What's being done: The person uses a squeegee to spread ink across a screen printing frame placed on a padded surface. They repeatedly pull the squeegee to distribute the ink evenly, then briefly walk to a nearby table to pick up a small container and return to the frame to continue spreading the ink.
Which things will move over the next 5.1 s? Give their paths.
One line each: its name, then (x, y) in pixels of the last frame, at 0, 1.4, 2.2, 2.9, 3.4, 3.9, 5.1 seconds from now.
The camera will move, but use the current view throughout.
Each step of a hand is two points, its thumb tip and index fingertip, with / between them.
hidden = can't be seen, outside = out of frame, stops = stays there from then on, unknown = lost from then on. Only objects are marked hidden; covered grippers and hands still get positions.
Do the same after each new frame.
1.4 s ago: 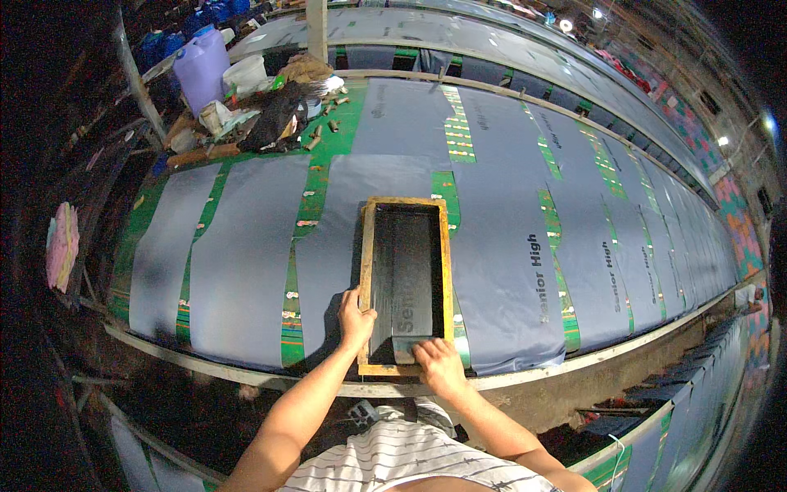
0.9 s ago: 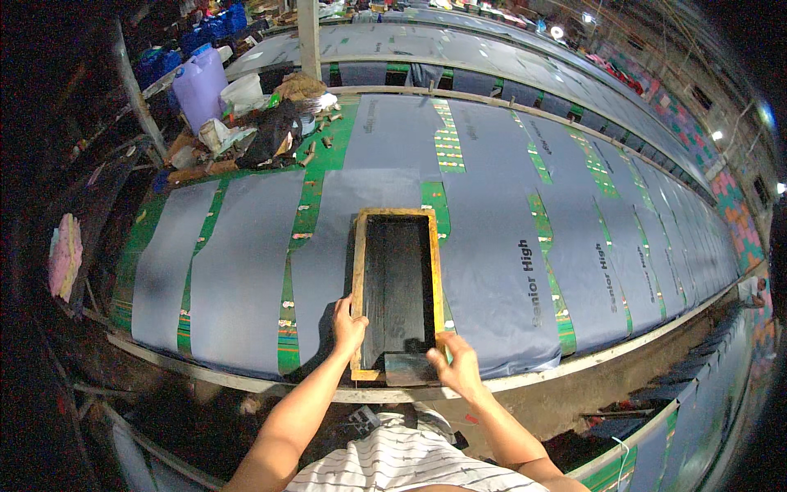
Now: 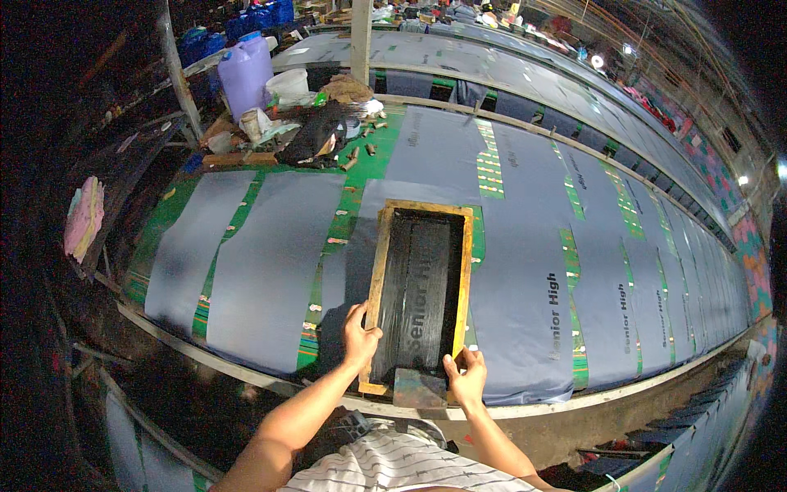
wooden screen printing frame: (418, 295) (287, 284) (291, 288) (300, 290) stops
small flat squeegee: (419, 389) (419, 389) (419, 389) (294, 352) (293, 364) (302, 313) (305, 248)
left hand: (376, 330)/(369, 302) (256, 306)/(255, 281) (262, 309)/(261, 286) (266, 310)/(265, 287) (267, 308)/(266, 286) (267, 312)/(264, 290) (268, 315)/(264, 293)
right hand: (444, 358)/(457, 358) (295, 333)/(315, 340) (304, 336)/(320, 343) (283, 355)/(287, 345) (287, 381)/(282, 361) (303, 331)/(296, 309) (315, 257)/(313, 246)

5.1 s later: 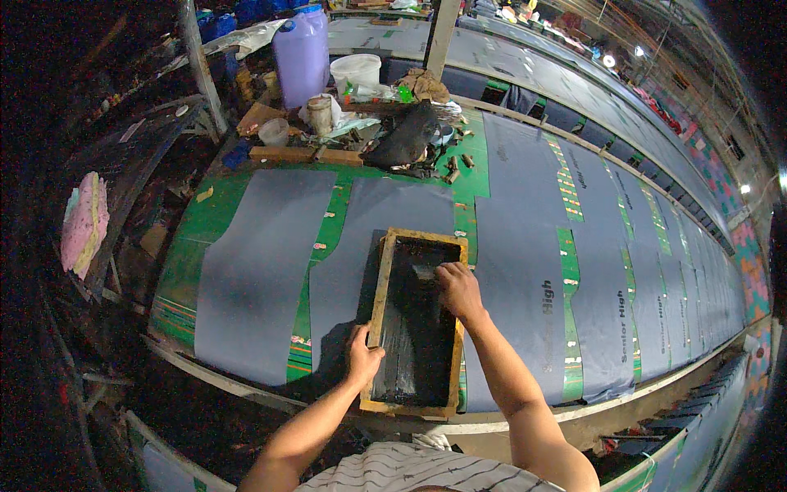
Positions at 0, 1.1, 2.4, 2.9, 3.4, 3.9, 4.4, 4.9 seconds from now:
wooden screen printing frame: (417, 320) (420, 320) (419, 318) (348, 302) (269, 296) (255, 288) (281, 291) (281, 297)
small flat squeegee: (430, 276) (417, 374) (255, 374) stops
left hand: (379, 349)/(372, 324) (380, 344)/(373, 319) (377, 345)/(371, 316) (306, 336)/(299, 305) (234, 321)/(233, 292) (227, 312)/(225, 283) (253, 314)/(251, 288) (250, 320)/(247, 293)
right hand: (441, 285)/(438, 272) (425, 391)/(423, 373) (447, 376)/(455, 378) (374, 373)/(390, 370) (284, 360)/(304, 359) (267, 351)/(289, 351) (293, 352)/(313, 355) (292, 358)/(314, 359)

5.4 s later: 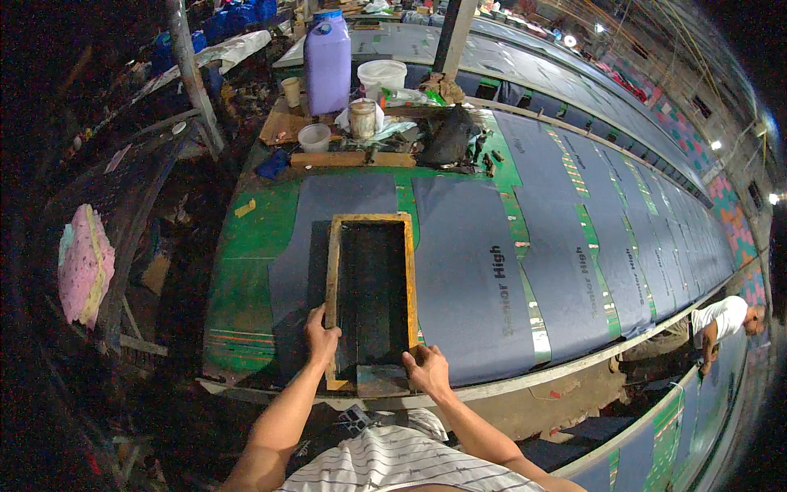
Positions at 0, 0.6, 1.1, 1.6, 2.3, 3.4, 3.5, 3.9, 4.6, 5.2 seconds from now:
left hand: (335, 329)/(324, 303) (336, 330)/(325, 306) (316, 342)/(303, 319) (197, 322)/(187, 296) (198, 277)/(204, 255) (239, 107)/(247, 95) (244, 99)/(251, 89) (271, 70)/(279, 61) (283, 46)/(288, 41) (297, 32)/(301, 28)
right hand: (403, 354)/(416, 350) (420, 343)/(426, 349) (377, 330)/(376, 317) (242, 317)/(239, 282) (234, 278)/(238, 250) (251, 115)/(261, 97) (258, 107)/(268, 91) (281, 72)/(290, 61) (291, 47)/(298, 38) (303, 34)/(310, 27)

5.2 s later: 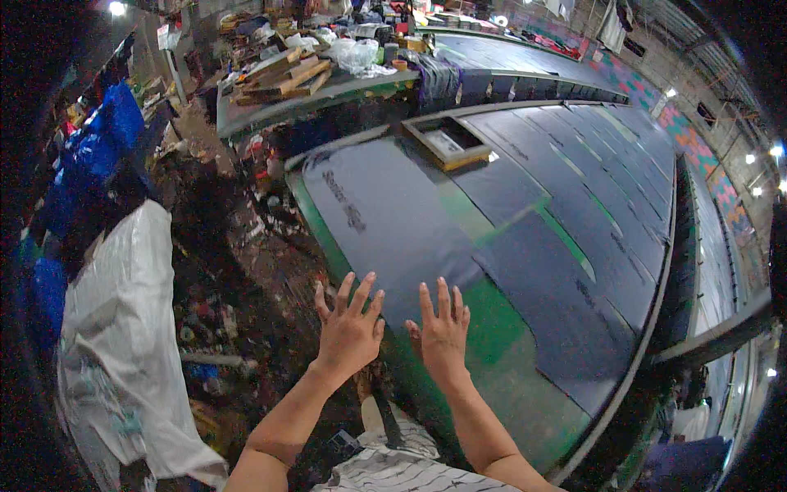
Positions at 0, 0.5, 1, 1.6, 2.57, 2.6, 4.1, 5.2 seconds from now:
small jar of black ink: hidden hidden hidden (385, 48) (385, 48) (385, 48) (392, 46) (390, 74)
round translucent jar lid: hidden hidden hidden (386, 39) (386, 39) (386, 39) (392, 39) (391, 61)
left hand: (379, 323)/(378, 296) (312, 191)/(316, 171) (263, 134)/(270, 119) (288, 95)/(296, 81) (368, 55)/(371, 47) (370, 53)/(373, 46) (384, 40)/(382, 32) (378, 64)/(387, 57)
right hand: (412, 318)/(424, 282) (341, 194)/(351, 165) (291, 143)/(305, 121) (303, 102)/(316, 86) (378, 62)/(387, 50) (379, 61)/(388, 49) (385, 51)/(397, 48) (381, 82)/(404, 76)

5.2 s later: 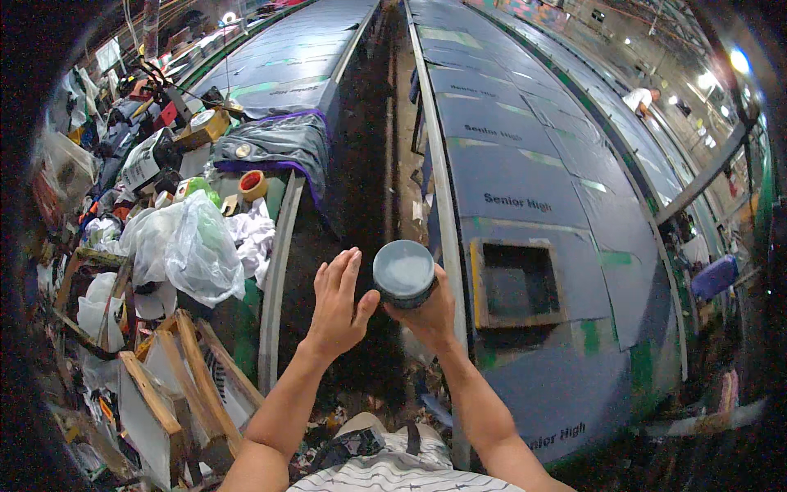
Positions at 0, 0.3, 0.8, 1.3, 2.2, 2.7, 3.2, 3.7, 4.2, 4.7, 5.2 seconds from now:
small jar of black ink: (405, 283) (442, 351) (475, 448) (584, 453) (690, 404) (713, 371) (719, 340) (727, 322) (728, 320) (736, 312) (734, 301)
round translucent jar lid: (403, 267) (449, 348) (486, 460) (600, 459) (701, 401) (722, 366) (726, 336) (733, 319) (733, 317) (740, 309) (738, 298)
left hand: (377, 293)/(357, 252) (400, 377)/(391, 343) (418, 457)/(418, 437) (536, 464)/(555, 446) (677, 402)/(687, 388) (700, 371)/(708, 359) (713, 343)/(718, 333) (718, 322)/(723, 313) (724, 320)/(728, 312) (730, 310)/(733, 303) (732, 298)/(734, 292)
right hand: (388, 302)/(422, 261) (421, 368)/(464, 328) (451, 458)/(496, 422) (559, 461)/(599, 434) (681, 408)/(693, 400) (708, 372)/(714, 366) (713, 341)/(720, 337) (726, 323)/(725, 320) (723, 322)/(729, 319) (736, 313)/(735, 310) (731, 304)/(734, 299)

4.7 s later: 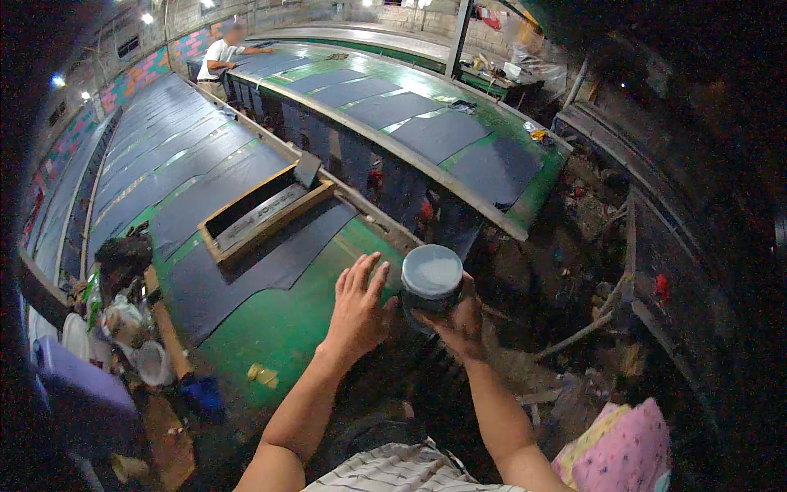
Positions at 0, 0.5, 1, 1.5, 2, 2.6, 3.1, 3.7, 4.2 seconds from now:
small jar of black ink: (432, 288) (471, 194) (455, 172) (404, 161) (357, 151) (340, 140) (331, 140) (287, 146) (274, 167)
round translucent jar lid: (432, 269) (467, 182) (449, 163) (401, 151) (355, 140) (337, 129) (319, 123) (277, 167) (269, 186)
left hand: (390, 300)/(384, 262) (445, 197)/(442, 169) (449, 170)/(438, 151) (420, 152)/(392, 135) (372, 133)/(337, 122) (353, 130)/(312, 128) (325, 109)/(290, 134) (274, 152)/(262, 182) (264, 174)/(260, 203)
right hand: (420, 303)/(441, 264) (464, 211)/(477, 179) (457, 187)/(453, 162) (413, 175)/(393, 152) (371, 162)/(344, 145) (353, 149)/(329, 131) (344, 151)/(323, 131) (300, 145)/(276, 136) (283, 162)/(261, 162)

